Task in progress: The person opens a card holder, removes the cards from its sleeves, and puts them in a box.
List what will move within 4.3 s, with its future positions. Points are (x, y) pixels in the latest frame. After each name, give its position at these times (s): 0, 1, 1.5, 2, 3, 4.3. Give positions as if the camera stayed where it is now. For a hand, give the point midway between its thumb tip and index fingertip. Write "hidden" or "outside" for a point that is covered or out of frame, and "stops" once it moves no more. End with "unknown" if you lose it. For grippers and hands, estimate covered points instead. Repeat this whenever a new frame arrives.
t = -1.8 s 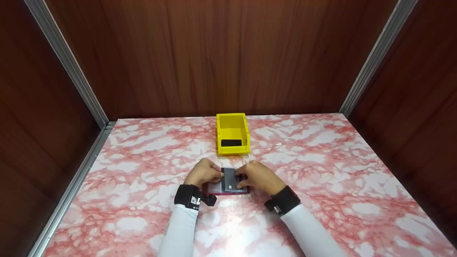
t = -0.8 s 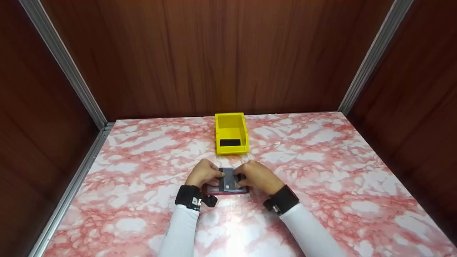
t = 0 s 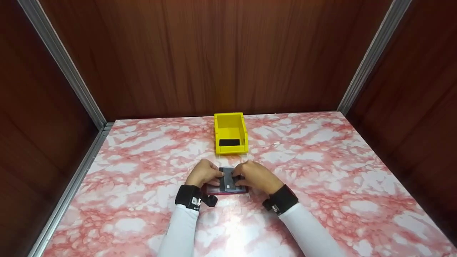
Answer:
black chip card: (226, 178) (224, 177) (224, 177) (220, 176) (212, 168) (230, 132)
left hand: (226, 173) (223, 171) (222, 172) (220, 171) (213, 161) (232, 128)

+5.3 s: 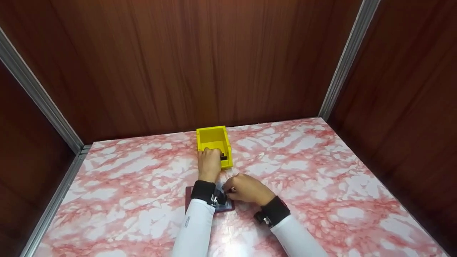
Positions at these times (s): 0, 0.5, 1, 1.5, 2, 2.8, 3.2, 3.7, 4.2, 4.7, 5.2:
red card holder with clear sleeves: (216, 199) (212, 199) (209, 199) stops
left hand: (222, 153) (213, 148) (193, 175) (203, 191) (202, 194) (202, 193) (202, 193) (200, 191) (191, 187) (191, 186) (206, 186)
right hand: (230, 193) (229, 193) (228, 188) (226, 193) (225, 194) (218, 199) (220, 190) (216, 190) (208, 206) (209, 208) (224, 191)

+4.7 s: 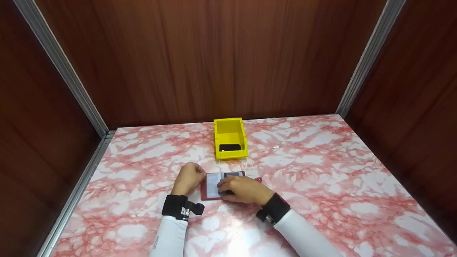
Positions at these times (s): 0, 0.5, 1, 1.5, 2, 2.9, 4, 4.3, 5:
left hand: (208, 172) (222, 173) (229, 179) stops
right hand: (225, 193) (239, 179) (242, 183) stops

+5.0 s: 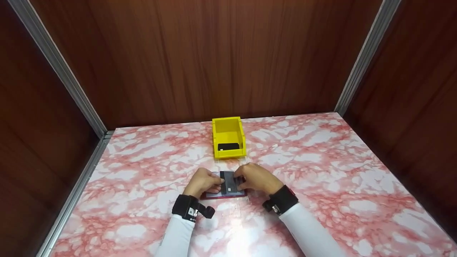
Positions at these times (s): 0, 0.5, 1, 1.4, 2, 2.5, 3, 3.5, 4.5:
black chip card: (228, 182) (228, 182) (227, 182) (226, 181) (224, 181) (223, 180) (218, 178) (213, 173) (210, 172)
left hand: (225, 179) (226, 179) (227, 179) (225, 178) (224, 177) (222, 176) (219, 173) (212, 168) (210, 168)

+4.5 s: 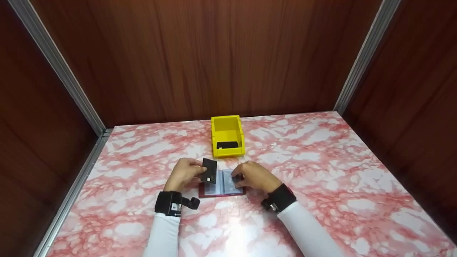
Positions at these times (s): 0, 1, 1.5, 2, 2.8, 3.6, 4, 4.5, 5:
black chip card: (208, 171) (220, 137) (226, 132) (234, 138) (227, 144) stops
left hand: (208, 166) (219, 131) (227, 124) (235, 129) (230, 127) (212, 152) (214, 174) (214, 180) (213, 180)

